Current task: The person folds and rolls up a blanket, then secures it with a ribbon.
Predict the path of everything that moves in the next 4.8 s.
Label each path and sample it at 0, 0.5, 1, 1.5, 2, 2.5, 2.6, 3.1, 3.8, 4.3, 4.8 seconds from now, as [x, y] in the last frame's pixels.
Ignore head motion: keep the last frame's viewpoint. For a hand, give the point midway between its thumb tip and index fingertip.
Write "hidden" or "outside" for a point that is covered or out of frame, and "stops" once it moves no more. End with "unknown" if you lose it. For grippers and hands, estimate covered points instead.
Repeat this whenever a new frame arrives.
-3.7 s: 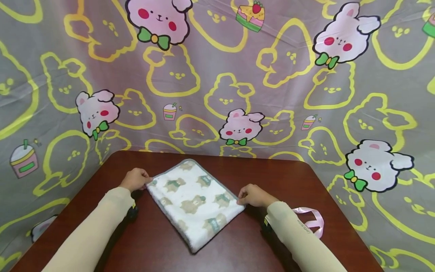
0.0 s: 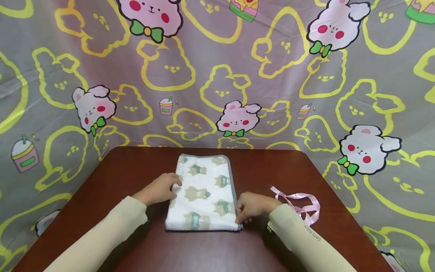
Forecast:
left hand: [178, 192] [175, 223] [172, 233] [172, 226] [169, 223] [169, 222] [169, 223] [169, 224] [174, 220] [175, 215] [176, 210]
right hand: [239, 223] [231, 226] [230, 231] [230, 225] [230, 221] [231, 222] [231, 223] [234, 226] [231, 222] [232, 213] [232, 211]

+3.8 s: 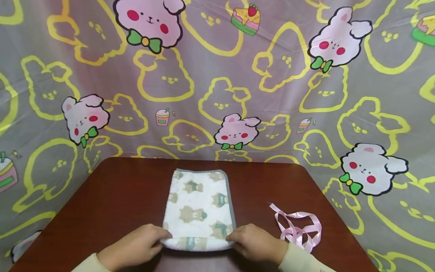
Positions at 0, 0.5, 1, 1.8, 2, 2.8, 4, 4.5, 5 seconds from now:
left hand: [167, 242] [168, 236] [169, 231] [172, 254] [170, 251] [161, 241] [170, 223] stops
right hand: [229, 244] [229, 235] [230, 232] [231, 258] [232, 253] unknown

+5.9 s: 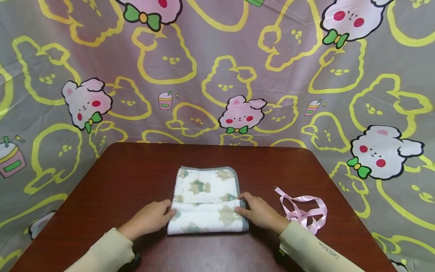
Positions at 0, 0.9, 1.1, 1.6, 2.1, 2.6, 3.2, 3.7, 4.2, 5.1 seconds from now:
left hand: [172, 212] [181, 205] [178, 206] [177, 209] [178, 214] [180, 226] [179, 218] [179, 216] [178, 208] [177, 209]
right hand: [236, 203] [230, 205] [232, 205] [232, 209] [233, 213] [232, 226] [234, 217] [237, 215] [239, 206] [234, 207]

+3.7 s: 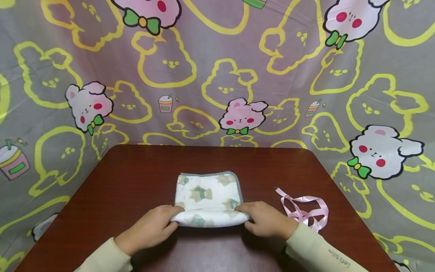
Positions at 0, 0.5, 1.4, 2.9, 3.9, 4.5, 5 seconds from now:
white bear-print blanket: [209, 202] [209, 211] [209, 211] [210, 211] [210, 211] [212, 213] [214, 216]
left hand: [181, 217] [180, 209] [179, 210] [195, 227] [184, 223] [184, 222] [185, 217]
right hand: [239, 216] [240, 207] [235, 208] [228, 222] [236, 222] [240, 220] [243, 216]

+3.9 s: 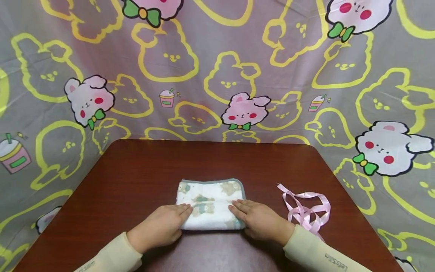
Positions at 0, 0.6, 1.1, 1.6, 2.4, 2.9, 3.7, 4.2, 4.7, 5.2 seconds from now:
left hand: [185, 218] [185, 217] [186, 212] [186, 207] [183, 203] [181, 201] [183, 195] [207, 197] [205, 197] [202, 196]
right hand: [237, 218] [242, 216] [244, 212] [245, 210] [245, 200] [248, 196] [244, 191] [220, 196] stops

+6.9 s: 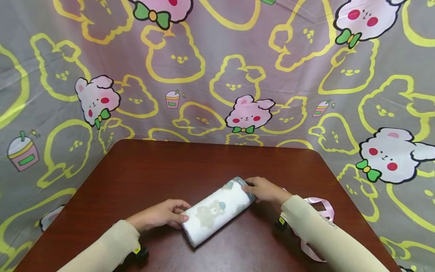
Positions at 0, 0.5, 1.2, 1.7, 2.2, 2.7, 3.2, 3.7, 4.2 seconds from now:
white bear-print blanket: [217, 210] [217, 208] [223, 204] stops
left hand: [189, 215] [194, 220] [207, 228] [213, 230] [210, 228] stops
right hand: [242, 187] [237, 181] [232, 172] [227, 170] [228, 169] [230, 169] [231, 169] [236, 171] [237, 172]

